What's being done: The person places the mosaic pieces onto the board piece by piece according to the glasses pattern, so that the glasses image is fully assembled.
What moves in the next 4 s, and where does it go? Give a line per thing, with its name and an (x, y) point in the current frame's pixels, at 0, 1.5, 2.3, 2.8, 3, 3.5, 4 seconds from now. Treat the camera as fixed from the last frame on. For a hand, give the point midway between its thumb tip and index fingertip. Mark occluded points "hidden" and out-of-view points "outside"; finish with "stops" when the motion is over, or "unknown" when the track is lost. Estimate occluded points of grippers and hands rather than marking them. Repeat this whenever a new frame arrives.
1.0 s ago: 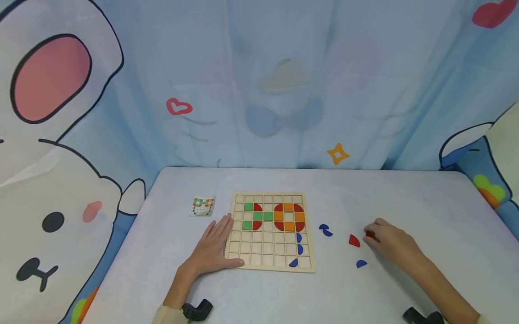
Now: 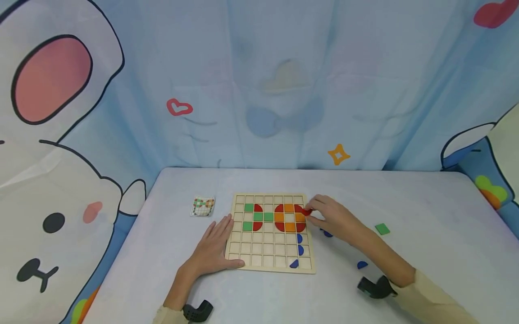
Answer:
red quarter-circle piece: (306, 212) (239, 207) stops
right hand: (319, 214) (256, 210) (272, 216) (322, 241) (338, 245) (382, 233) (391, 235)

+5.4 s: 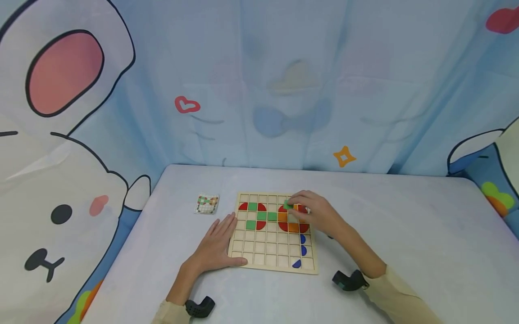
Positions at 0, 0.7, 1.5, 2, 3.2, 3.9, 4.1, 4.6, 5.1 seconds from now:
green square piece: (288, 205) (244, 215) stops
red quarter-circle piece: (358, 244) (358, 244) (358, 244) (358, 244) (357, 242) (355, 237) (353, 233) stops
right hand: (302, 209) (257, 216) (261, 218) (290, 215) (361, 242) (362, 240) (362, 236) (361, 233) (361, 231)

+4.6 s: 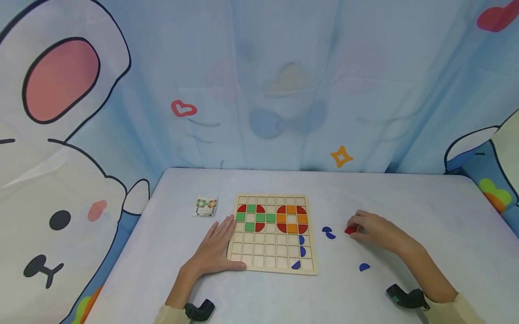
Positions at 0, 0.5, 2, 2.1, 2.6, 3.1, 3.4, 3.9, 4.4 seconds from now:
red quarter-circle piece: (351, 229) (350, 229) (319, 211) (298, 211) (239, 227) stops
right hand: (360, 232) (360, 231) (328, 214) (309, 215) (254, 230) (255, 229) (258, 228) (326, 228) (338, 237)

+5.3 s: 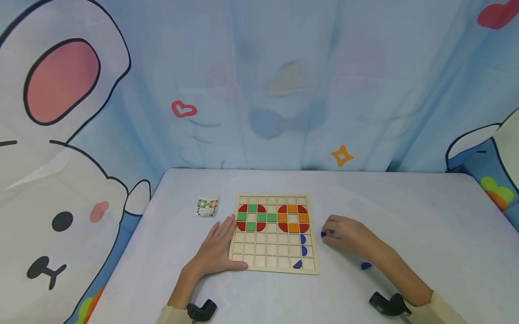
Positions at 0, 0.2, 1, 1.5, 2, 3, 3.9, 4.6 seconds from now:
blue semicircle piece: (324, 234) (305, 227) (242, 235) stops
right hand: (333, 235) (317, 232) (257, 237) (255, 239) (256, 238) (333, 228) (335, 229) (338, 230)

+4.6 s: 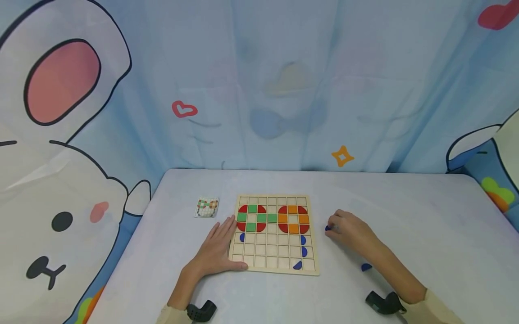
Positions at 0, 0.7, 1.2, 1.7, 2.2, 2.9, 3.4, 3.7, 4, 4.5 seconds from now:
blue semicircle piece: (328, 228) (293, 234) (242, 248) stops
blue semicircle piece: (367, 267) (367, 267) (367, 267) (367, 267) (367, 267) (367, 267) (367, 267) (367, 267) (363, 269) (353, 252)
right hand: (339, 230) (306, 236) (255, 248) (253, 248) (256, 247) (259, 250) (313, 249) (349, 253) (370, 259) (363, 253)

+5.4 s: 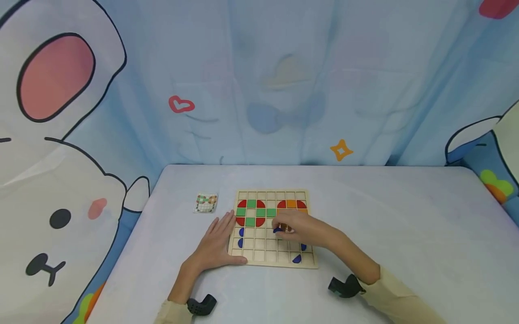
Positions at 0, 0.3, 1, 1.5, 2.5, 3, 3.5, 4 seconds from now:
blue semicircle piece: (277, 230) (260, 233) (250, 247) (248, 254) (246, 257) (245, 256) (245, 255) hidden
right hand: (290, 231) (273, 234) (262, 244) (259, 253) stops

